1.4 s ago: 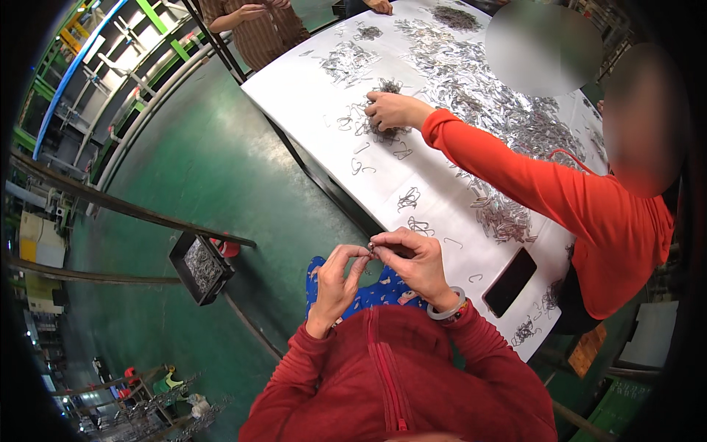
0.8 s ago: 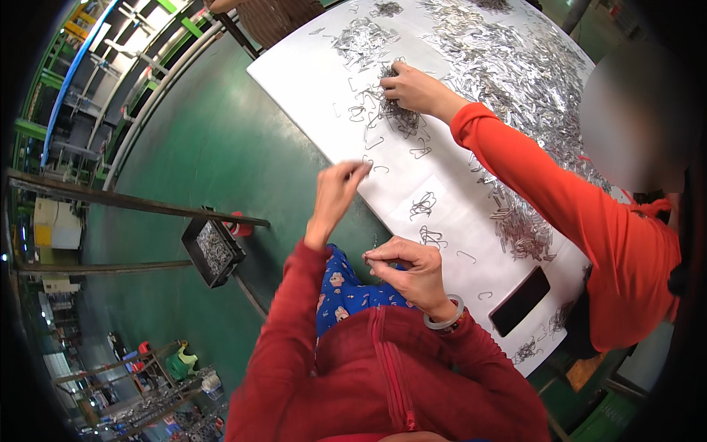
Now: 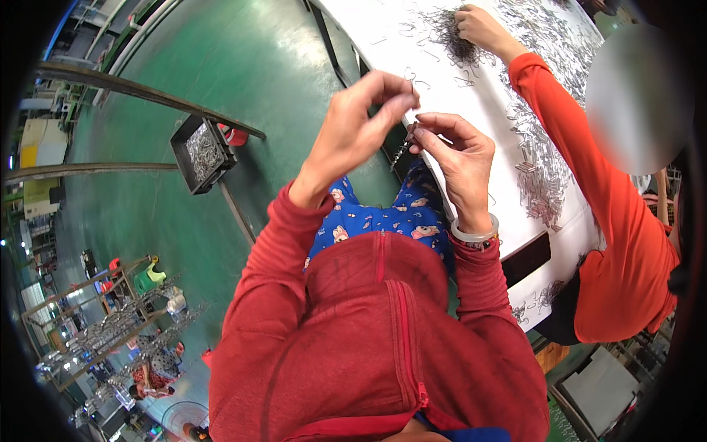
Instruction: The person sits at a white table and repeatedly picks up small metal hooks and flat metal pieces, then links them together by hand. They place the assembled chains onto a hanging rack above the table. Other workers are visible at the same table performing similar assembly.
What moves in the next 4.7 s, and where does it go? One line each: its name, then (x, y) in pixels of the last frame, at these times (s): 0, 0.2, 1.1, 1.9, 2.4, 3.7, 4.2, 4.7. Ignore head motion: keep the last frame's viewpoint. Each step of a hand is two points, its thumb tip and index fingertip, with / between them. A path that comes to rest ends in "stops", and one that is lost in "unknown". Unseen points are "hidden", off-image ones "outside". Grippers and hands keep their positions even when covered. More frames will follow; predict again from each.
linked metal chain: (401, 149) (406, 145) (408, 155) (426, 168) (414, 160) (410, 150) (384, 140) (389, 173)
small wire hook: (412, 88) (409, 118) hidden hidden hidden hidden hidden hidden
left hand: (403, 105)/(407, 102) (393, 130)/(401, 125) (387, 143)/(391, 139) (416, 168)/(416, 162) (374, 103)/(377, 92) (405, 124)/(406, 114) (347, 114)/(348, 106) (360, 141)/(364, 137)
right hand: (419, 131)/(417, 119) (414, 131)/(410, 120) (519, 174)/(517, 169) (435, 160)/(434, 151) (419, 158)/(417, 150) (417, 130)/(413, 114) (494, 180)/(493, 163) (510, 168)/(511, 163)

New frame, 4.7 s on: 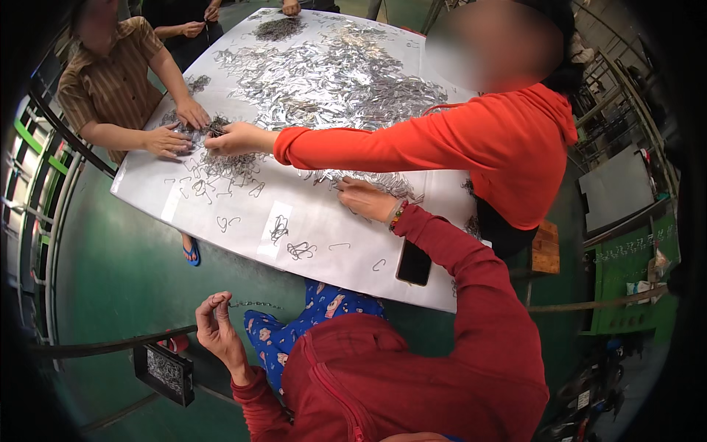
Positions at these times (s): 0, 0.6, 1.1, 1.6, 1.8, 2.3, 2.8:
linked metal chain: (254, 305) (258, 291) (263, 291) (258, 306) (256, 318) (265, 319) (265, 336)
small wire hook: hidden hidden hidden hidden hidden (205, 207) (223, 216)
left hand: (220, 302)/(220, 298) (254, 293)/(252, 288) (263, 292)/(257, 289) (247, 194)/(250, 185) (257, 178)/(256, 176) (201, 212)/(201, 209) (223, 216)/(222, 213)
right hand: (348, 201)/(346, 197) (259, 264)/(247, 248) (263, 280)/(254, 271) (266, 306)/(257, 301) (267, 316)/(258, 311) (274, 319)/(263, 315) (274, 334)/(264, 331)

